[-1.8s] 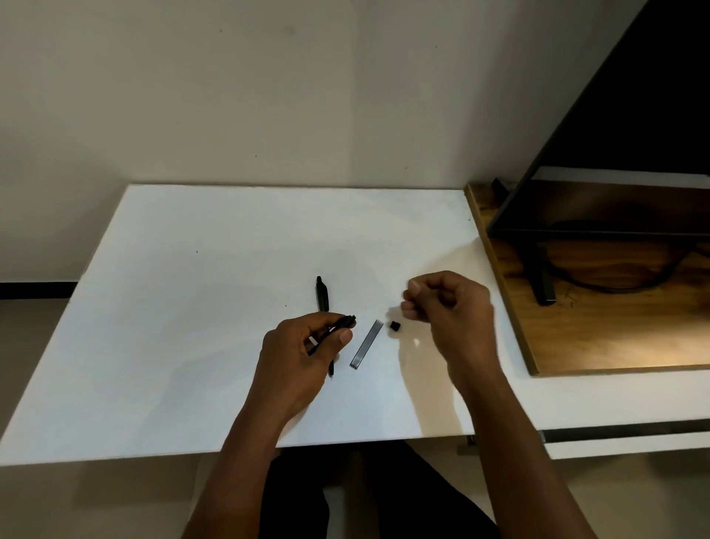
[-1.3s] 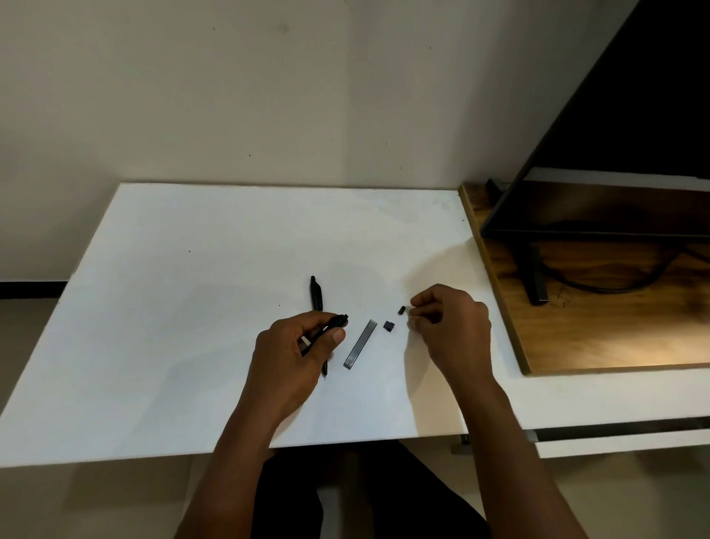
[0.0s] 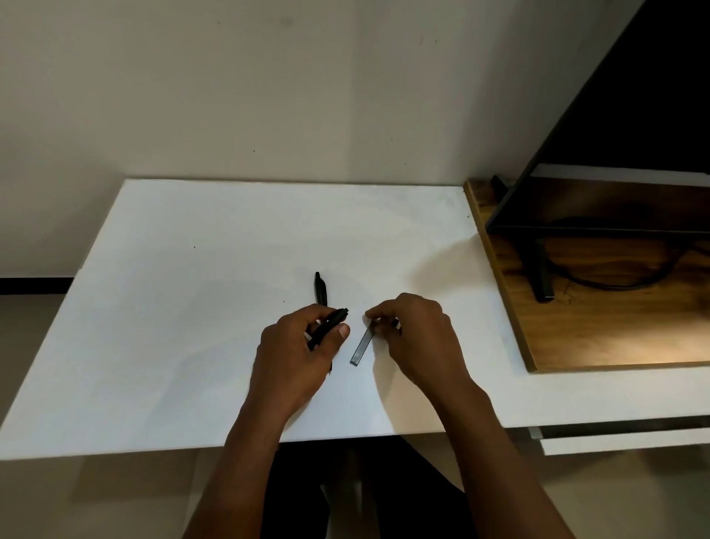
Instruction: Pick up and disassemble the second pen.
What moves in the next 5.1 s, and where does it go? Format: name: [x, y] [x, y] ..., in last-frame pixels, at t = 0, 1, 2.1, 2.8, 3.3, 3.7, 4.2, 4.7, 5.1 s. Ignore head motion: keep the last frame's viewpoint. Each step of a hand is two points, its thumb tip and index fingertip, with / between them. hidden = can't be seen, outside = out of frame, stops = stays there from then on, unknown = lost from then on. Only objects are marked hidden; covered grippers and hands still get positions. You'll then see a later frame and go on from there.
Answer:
black mechanical pencil: [322, 331] [319, 334] [285, 309] [265, 329] [284, 346] [306, 334] [309, 335] [319, 333] [320, 326]
clear pencil lead case: [364, 343] [366, 326] [330, 298] [304, 295] [327, 295] [351, 319] [354, 323] [366, 335] [365, 336]
thin pencil lead: hidden hidden hidden [348, 305] [344, 305] [358, 303] [367, 298] stops
left hand: [343, 323]/[342, 312] [347, 339]/[333, 321] [311, 287]/[315, 290] [283, 289]/[290, 292] [309, 306]/[316, 307] [343, 322]/[341, 327] [342, 326]/[338, 334] [354, 323]/[343, 329] [337, 311]/[337, 304]
right hand: [380, 322]/[365, 314] [401, 320]/[389, 317] [357, 325]/[347, 316] [367, 315]/[368, 301] [361, 309]/[352, 300] [373, 304]/[369, 296] [383, 299]/[380, 294] [386, 295]/[388, 287] [383, 298]/[390, 280]

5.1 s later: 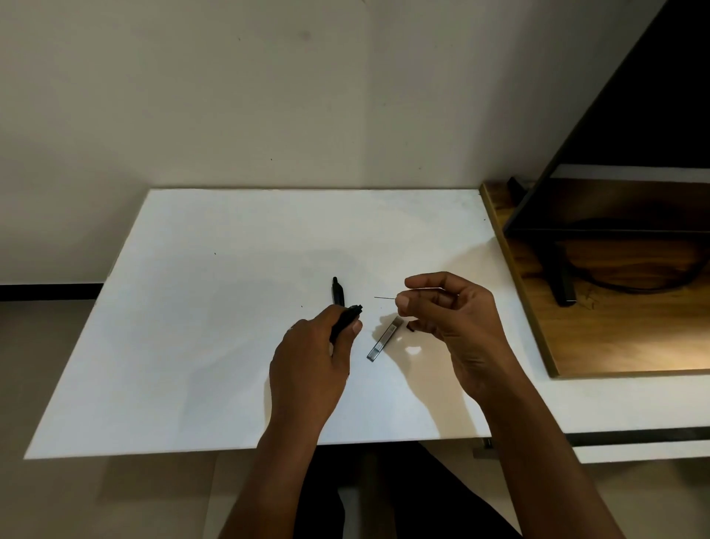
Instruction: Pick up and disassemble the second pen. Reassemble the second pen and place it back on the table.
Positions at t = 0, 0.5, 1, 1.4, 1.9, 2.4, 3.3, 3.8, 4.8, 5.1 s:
small black pencil end cap: [424, 310] [424, 310] [424, 310] [424, 310] [424, 310] [424, 310] hidden hidden [422, 311] [411, 296]
tiny white pencil eraser: hidden hidden hidden hidden [436, 323] [431, 325] [376, 305] stops
thin pencil lead: [387, 298] [378, 308] [378, 311] hidden hidden hidden hidden hidden hidden hidden
left hand: [355, 316]/[355, 309] [354, 315]/[355, 303] [357, 319]/[359, 307] [367, 321]/[371, 310] [362, 311]/[373, 302] [364, 311]/[373, 302] [375, 320]/[376, 308] [374, 323]/[373, 313] stops
right hand: [401, 302]/[407, 284] [391, 308]/[398, 290] [388, 311]/[396, 290] [378, 312]/[385, 288] [469, 291]/[476, 282] [432, 320]/[436, 319] [385, 305]/[380, 301] [383, 313]/[378, 311] [423, 312]/[421, 302] [419, 297]/[414, 288]

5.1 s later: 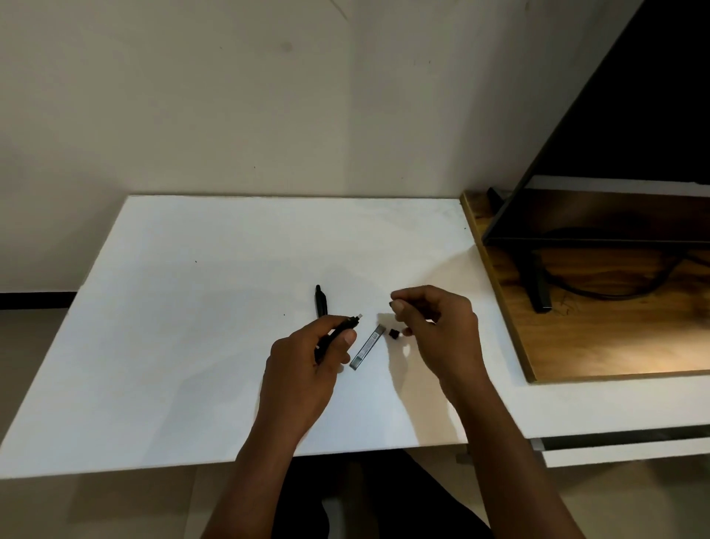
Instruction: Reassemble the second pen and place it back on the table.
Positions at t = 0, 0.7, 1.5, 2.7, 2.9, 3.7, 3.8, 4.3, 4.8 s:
black mechanical pencil: [327, 340] [324, 341] [325, 347] [435, 335] [438, 335] [438, 335] [438, 335] [403, 324] [341, 335]
small black pencil end cap: [393, 304] [365, 315] [366, 323] [490, 309] [492, 310] [491, 307] [491, 306] [443, 292] [384, 275]
left hand: [350, 329]/[357, 323] [351, 329]/[354, 321] [355, 331]/[359, 321] [377, 354]/[383, 346] [381, 357]/[389, 349] [381, 352]/[388, 347] [380, 353]/[387, 349] [296, 317]/[302, 320] [359, 348]/[341, 338]
right hand: [400, 306]/[395, 297] [374, 312]/[365, 304] [373, 317]/[364, 317] [476, 293]/[478, 320] [475, 295]/[479, 317] [474, 289]/[476, 314] [475, 287]/[475, 313] [409, 292]/[407, 292] [359, 291]/[353, 304]

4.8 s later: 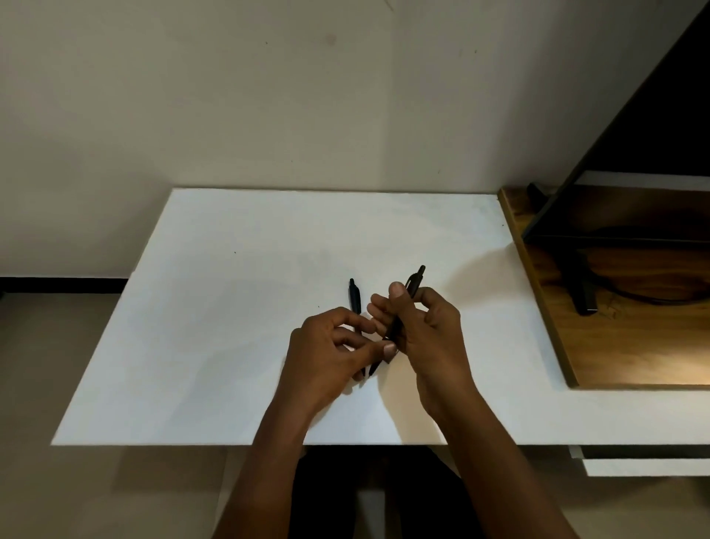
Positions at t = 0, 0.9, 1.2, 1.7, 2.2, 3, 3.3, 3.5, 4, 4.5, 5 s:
black mechanical pencil: [397, 322] [337, 326] [343, 328] [350, 312] [350, 312] [350, 312] [350, 312] [350, 312] [350, 312] [350, 312] [348, 326]
clear pencil lead case: [425, 336] [425, 336] [425, 336] [425, 336] [408, 337] [404, 325] [404, 323] [407, 319] [401, 308] [403, 329] [402, 329]
small square black case lid: [429, 330] [429, 330] [429, 330] [426, 328] [426, 322] [424, 310] [425, 312] [423, 305] [405, 285] [396, 303] [399, 306]
small black pencil end cap: [422, 269] [342, 281] stops
left hand: [394, 341]/[376, 331] [350, 337]/[340, 346] [358, 339]/[341, 347] [349, 325]/[334, 336] [402, 347]/[388, 337] [388, 339]/[384, 335] [391, 334]/[388, 330] [394, 330]/[389, 322] [397, 327]/[386, 322] [340, 316]/[333, 324] [351, 323]/[341, 334]
right hand: [396, 284]/[389, 297] [438, 290]/[427, 286] [441, 293]/[430, 287] [428, 333]/[427, 322] [427, 334]/[432, 332] [431, 315]/[423, 301] [434, 317]/[421, 299] [433, 310]/[427, 297] [402, 312]/[403, 286] [397, 315]/[404, 314] [401, 316]/[405, 323]

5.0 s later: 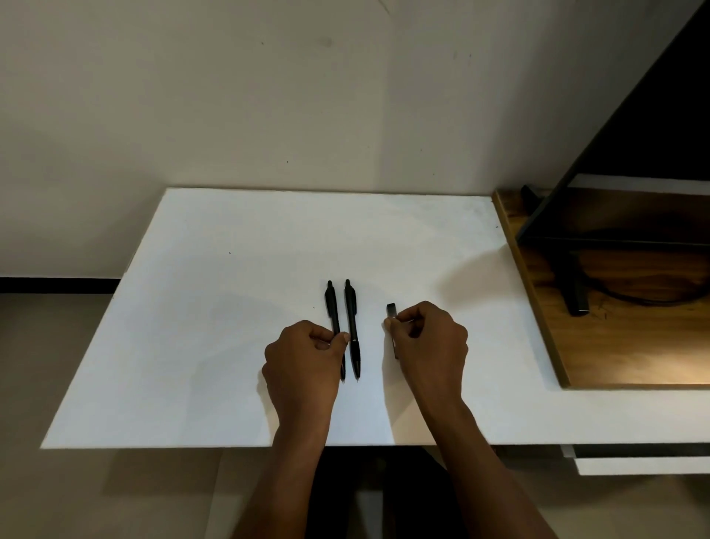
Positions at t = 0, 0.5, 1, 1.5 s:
black mechanical pencil: [336, 329] [329, 326] [316, 326] [321, 327]
left hand: [343, 325]/[333, 336] [326, 332]/[334, 344] [313, 328]/[315, 319] [327, 323]/[323, 321]
right hand: [394, 318]/[398, 325] [408, 317]/[401, 321] stops

